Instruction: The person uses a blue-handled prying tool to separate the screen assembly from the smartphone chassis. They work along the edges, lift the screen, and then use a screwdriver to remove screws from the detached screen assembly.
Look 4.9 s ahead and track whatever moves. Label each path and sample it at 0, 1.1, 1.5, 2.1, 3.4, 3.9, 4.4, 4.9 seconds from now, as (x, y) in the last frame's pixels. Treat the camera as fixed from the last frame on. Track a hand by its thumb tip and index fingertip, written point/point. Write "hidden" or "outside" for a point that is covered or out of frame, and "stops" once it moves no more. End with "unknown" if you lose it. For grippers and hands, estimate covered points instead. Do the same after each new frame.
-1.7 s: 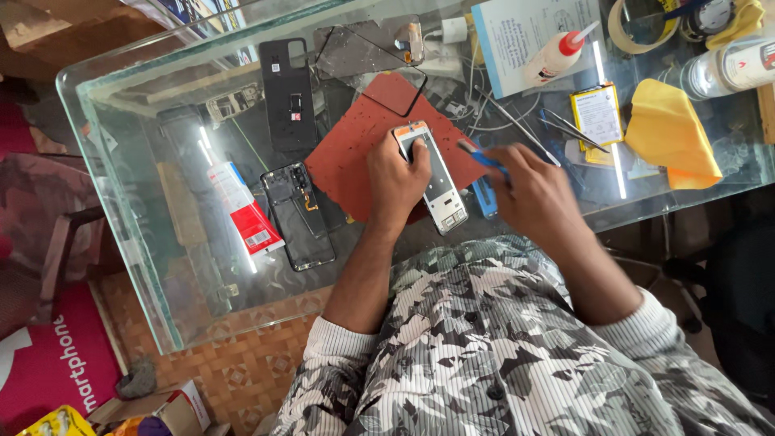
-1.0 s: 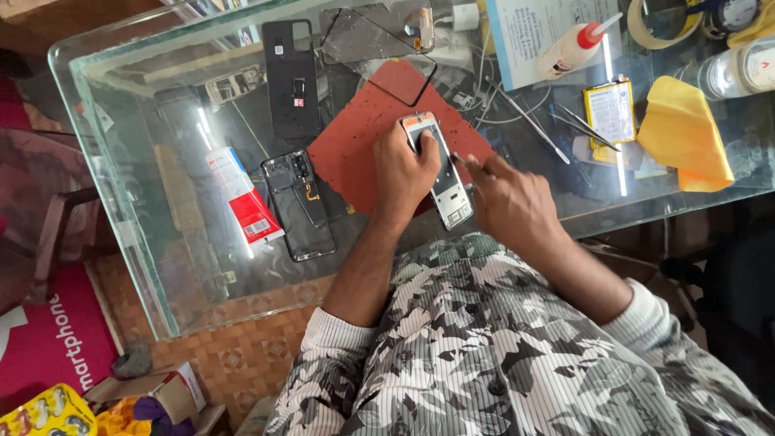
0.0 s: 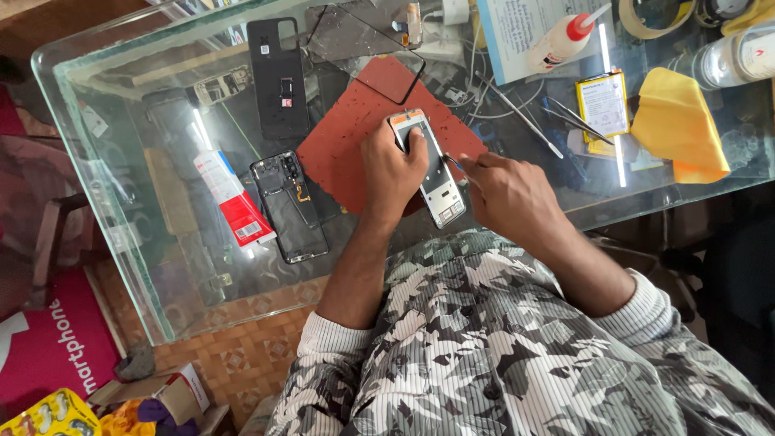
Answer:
silver smartphone chassis with orange top: (427, 168) (430, 158) (421, 152) (412, 148) stops
blue-handled brush tool: (465, 171) (527, 159) stops
metal tweezers: (579, 122) (561, 103) (469, 157) (448, 148) (436, 146) stops
left hand: (416, 130)/(413, 122) (418, 121)/(418, 108) (410, 114)/(411, 103) (401, 112)/(401, 103) stops
right hand: (470, 180)/(456, 158) (563, 106)/(571, 104) (463, 158)/(456, 139) (441, 144)/(437, 132) (443, 164)/(431, 138) (443, 158)/(430, 134) (440, 156)/(427, 132) (443, 161)/(432, 145)

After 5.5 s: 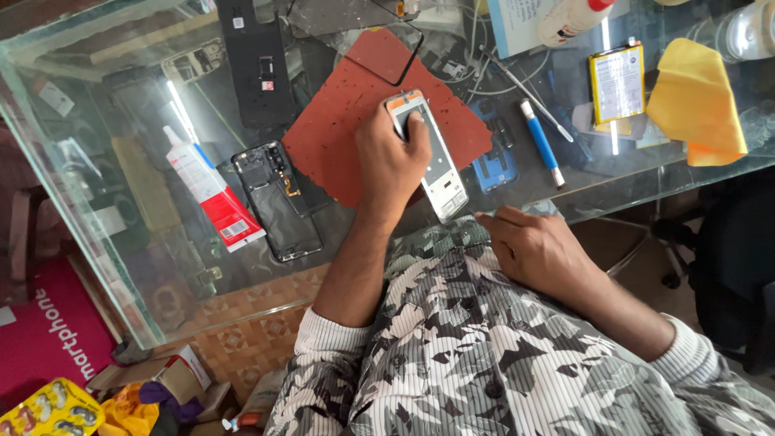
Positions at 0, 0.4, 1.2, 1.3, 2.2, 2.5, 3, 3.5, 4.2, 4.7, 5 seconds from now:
silver smartphone chassis with orange top: (426, 154) (431, 160) (416, 146) (416, 148) (422, 150) (423, 147) (425, 144) (433, 147) (447, 166) (436, 167) (432, 166)
blue-handled brush tool: (541, 143) (541, 143) (541, 143) (541, 143) (541, 143) (541, 143) (541, 143) (541, 143) (542, 148) (454, 121) (469, 153)
metal tweezers: (487, 222) (478, 173) (473, 171) (470, 172) (455, 151) (462, 162) hidden hidden (558, 108) stops
left hand: (416, 114)/(414, 99) (419, 121)/(416, 108) (404, 111)/(402, 96) (405, 111)/(403, 98) (414, 115)/(411, 106) (415, 112)/(411, 101) (415, 109)/(413, 95) (423, 110)/(419, 95) (436, 128)/(434, 111) (424, 129)/(420, 115) (421, 127)/(418, 112)
right hand: (498, 228)/(482, 210) (475, 173)/(469, 159) (459, 166)/(451, 149) (457, 168)/(448, 148) (459, 170)/(447, 146) (460, 165)/(450, 146) (436, 115)/(426, 93) (473, 161)/(461, 148) (546, 157)/(565, 140) (459, 131)/(458, 116) (469, 165)/(463, 143)

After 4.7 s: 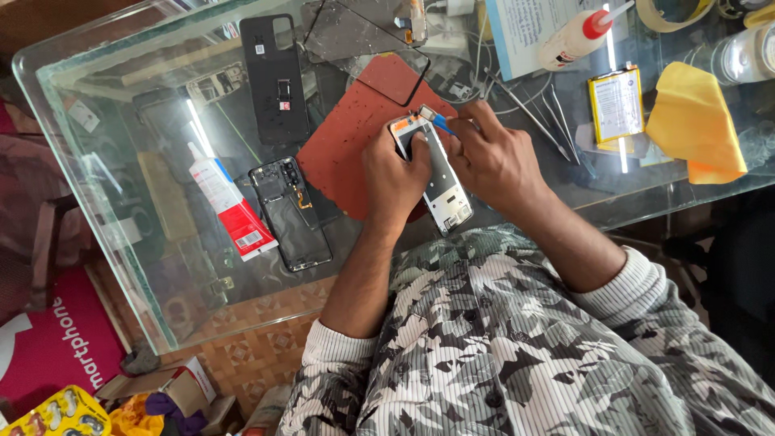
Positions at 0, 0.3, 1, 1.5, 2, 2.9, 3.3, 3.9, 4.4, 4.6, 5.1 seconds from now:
silver smartphone chassis with orange top: (431, 172) (428, 171) (431, 162) (430, 160) (435, 152) (436, 148) (437, 150) (450, 169) (399, 210) (385, 219) (315, 213)
blue-handled brush tool: (455, 132) (469, 163) (495, 166) (474, 167) (507, 214) (473, 163) (509, 189) (559, 226) (563, 141) (545, 140) (545, 140)
left hand: (419, 134)/(416, 122) (416, 133)/(414, 119) (421, 129)/(417, 117) (420, 125)/(416, 116) (427, 119)/(423, 106) (425, 113)/(421, 102) (427, 115)/(421, 104) (439, 134)/(437, 117) (365, 183)/(359, 171) (351, 194)/(344, 184) (286, 182)/(284, 171)
right hand: (452, 136)/(451, 121) (463, 170)/(457, 148) (497, 170)/(493, 153) (466, 172)/(467, 153) (509, 203)/(508, 198) (472, 149)/(456, 128) (484, 168)/(468, 148) (565, 213)/(553, 188) (585, 158)/(587, 128) (520, 155)/(533, 113) (453, 152)/(465, 152)

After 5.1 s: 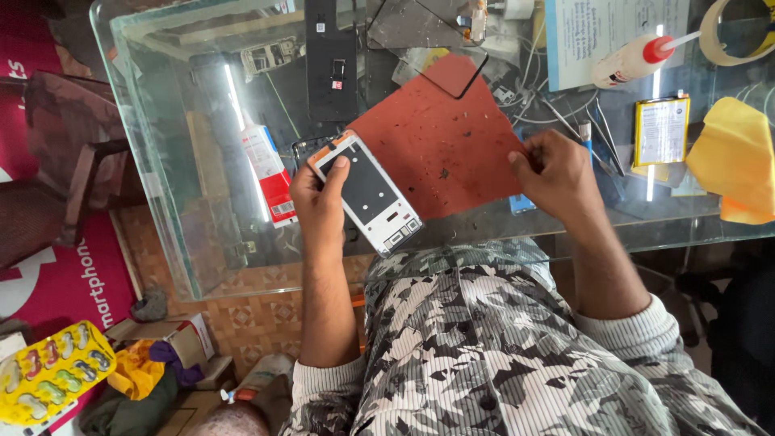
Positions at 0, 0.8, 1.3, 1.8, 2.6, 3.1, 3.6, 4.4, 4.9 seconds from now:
silver smartphone chassis with orange top: (364, 194) (339, 231) (343, 246) (343, 240) (323, 240) (416, 216) (436, 204) (408, 214) (398, 219)
blue-handled brush tool: (587, 151) (587, 151) (587, 151) (587, 151) (587, 151) (587, 151) (600, 167) (511, 236) (511, 232)
red rubber mat: (438, 139) (459, 155) (476, 158) (495, 145) (441, 187) (471, 185) stops
left hand: (341, 158)/(340, 148) (324, 198)/(329, 181) (329, 210)/(330, 196) (329, 207)/(332, 194) (301, 215)/(300, 198) (407, 183)/(407, 175) (432, 169)/(431, 161) (390, 184)/(392, 172) (379, 192)/(381, 181)
right hand: (511, 153)/(523, 155) (513, 178)/(516, 176) (526, 177)/(530, 170) (512, 186)/(516, 181) (417, 254)/(406, 234) (582, 188)/(599, 186) (589, 183)/(603, 180) (508, 240)/(501, 220) (509, 234)/(509, 222)

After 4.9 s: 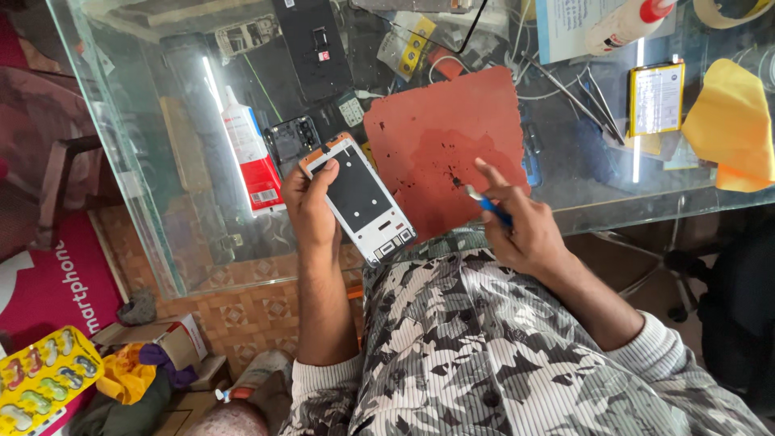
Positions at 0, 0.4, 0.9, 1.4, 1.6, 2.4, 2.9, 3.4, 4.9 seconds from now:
silver smartphone chassis with orange top: (357, 199) (361, 206) (364, 207) (373, 196) (403, 185) (451, 168) (440, 162) (429, 157) hidden
blue-handled brush tool: (498, 213) (488, 211) (481, 214) (490, 209) (512, 178) (493, 120) (514, 234) (551, 142) (565, 143)
left hand: (331, 164)/(333, 152) (335, 171)/(337, 158) (342, 172)/(344, 161) (353, 158)/(355, 145) (393, 146)/(394, 136) (445, 117)/(445, 103) (430, 111)/(425, 107) (425, 105)/(400, 87) (515, 100)/(515, 49)
right hand: (493, 211)/(493, 197) (488, 209)/(485, 194) (480, 215)/(474, 197) (485, 212)/(484, 195) (506, 179)/(509, 160) (490, 134)/(481, 114) (510, 240)/(505, 217) (552, 177)/(559, 132) (422, 298)/(392, 211)

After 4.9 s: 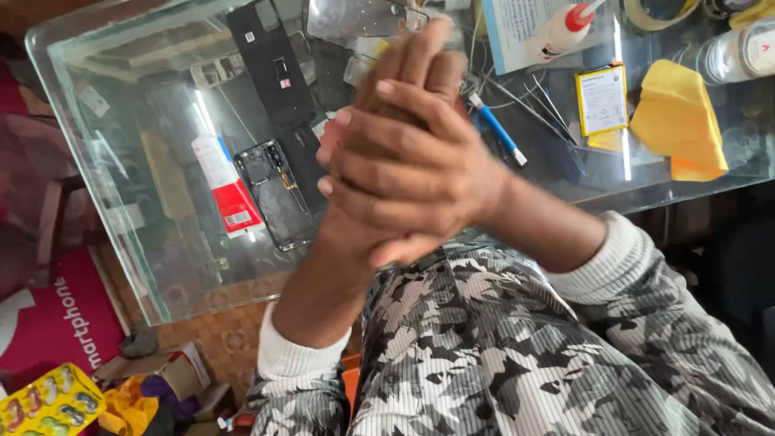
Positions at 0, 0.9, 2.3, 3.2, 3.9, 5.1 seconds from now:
silver smartphone chassis with orange top: hidden (407, 155) (407, 155) (398, 143) (287, 161) (382, 171)
blue-handled brush tool: (498, 130) hidden hidden (497, 151) (429, 193) (481, 146)
left hand: (450, 96)/(444, 53) (424, 158)/(447, 88) (380, 130)/(358, 79) (398, 130)/(372, 106) (266, 143)/(243, 123) (374, 151)/(351, 123)
right hand: (388, 279)/(353, 201) (406, 166)/(382, 91) (451, 79)/(460, 59) (501, 165)/(512, 151) (436, 205)/(443, 196) (485, 162)/(476, 132)

